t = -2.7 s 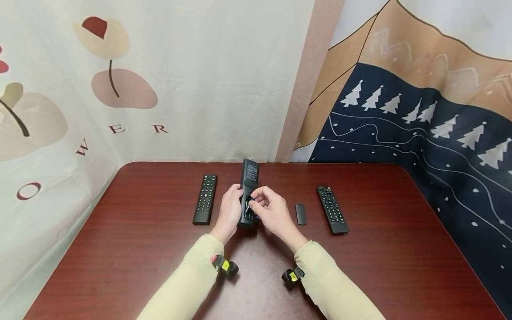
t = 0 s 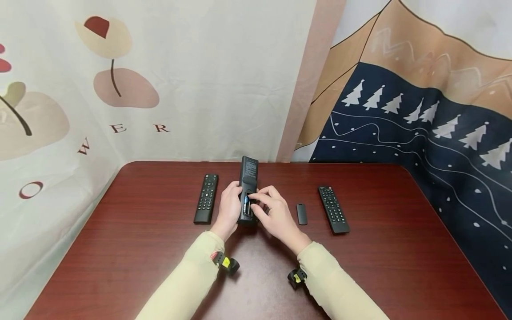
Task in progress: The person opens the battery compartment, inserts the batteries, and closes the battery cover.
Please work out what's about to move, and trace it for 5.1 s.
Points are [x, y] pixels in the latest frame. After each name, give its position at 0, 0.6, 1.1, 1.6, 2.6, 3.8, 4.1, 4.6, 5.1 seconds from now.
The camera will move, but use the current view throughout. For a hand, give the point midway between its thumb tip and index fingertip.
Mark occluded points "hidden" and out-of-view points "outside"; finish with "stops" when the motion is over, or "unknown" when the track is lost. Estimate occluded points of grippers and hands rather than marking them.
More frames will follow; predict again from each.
right hand: [244, 201] [252, 199] [252, 204] [253, 211] [251, 217] [252, 222] [252, 222] [252, 218] [251, 217]

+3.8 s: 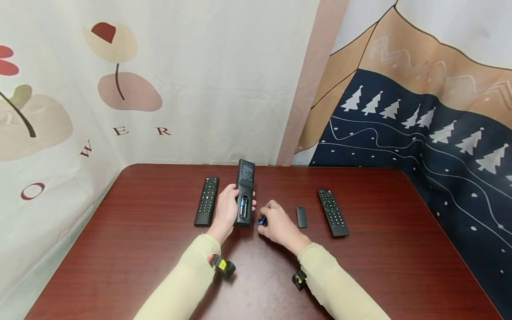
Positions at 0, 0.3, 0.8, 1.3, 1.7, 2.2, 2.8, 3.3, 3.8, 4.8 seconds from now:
blue and black battery: [262, 220] [263, 220] [263, 217] [261, 217] [258, 215] [255, 216] [251, 217] stops
right hand: [252, 225] [252, 224] [253, 221] [251, 220] [249, 218] [246, 217] [242, 219] stops

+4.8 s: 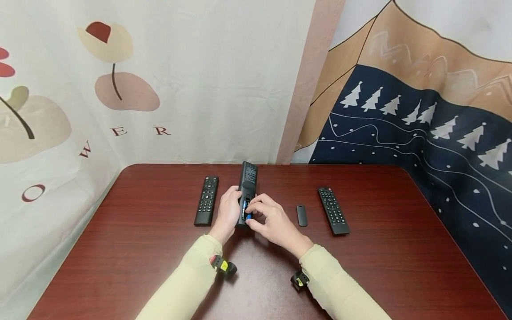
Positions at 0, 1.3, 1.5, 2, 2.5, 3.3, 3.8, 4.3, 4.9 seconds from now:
blue and black battery: [249, 216] [250, 210] [249, 210] [250, 208] [253, 206] [251, 209] stops
right hand: [239, 218] [245, 215] [245, 215] [246, 214] [250, 212] [254, 211] [266, 208] [278, 206] [287, 208]

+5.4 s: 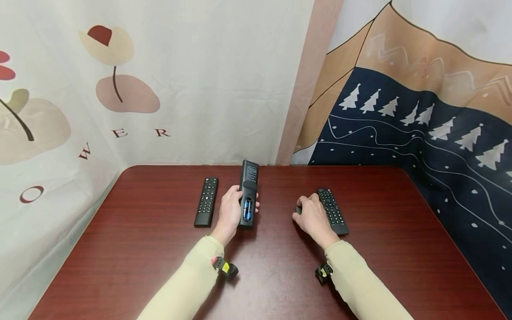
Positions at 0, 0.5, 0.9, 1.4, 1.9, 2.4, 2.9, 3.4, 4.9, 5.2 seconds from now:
black battery cover: [299, 211] [299, 210] [294, 210] [284, 208] [277, 210] [270, 210] [266, 210] [262, 208] [255, 208] [255, 207]
right hand: [289, 211] [290, 212] [284, 209] [277, 207] [269, 207] [263, 207] [259, 206] [255, 205] [247, 205] [247, 205]

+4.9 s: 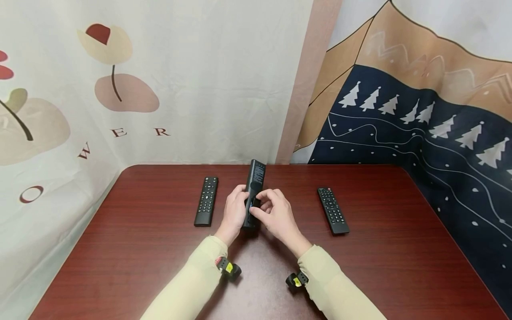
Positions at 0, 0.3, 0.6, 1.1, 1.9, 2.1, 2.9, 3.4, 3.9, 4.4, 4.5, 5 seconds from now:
black remote with white buttons: [254, 192] [254, 191] [253, 191] [253, 192] [248, 194] [244, 193] [229, 193] [216, 194] [200, 195] [190, 195] [189, 195] [184, 198]
black battery cover: [255, 207] [254, 206] [253, 207] [252, 208] [246, 211] [243, 210] hidden hidden hidden hidden hidden hidden
left hand: [244, 191] [244, 191] [243, 191] [243, 191] [238, 190] [234, 189] [220, 190] [207, 191] [191, 193] [180, 196] [178, 196] [173, 198]
right hand: [247, 205] [247, 205] [246, 205] [245, 205] [249, 204] [252, 204] [264, 203] [269, 205] [275, 203] [277, 202] [278, 202] [282, 200]

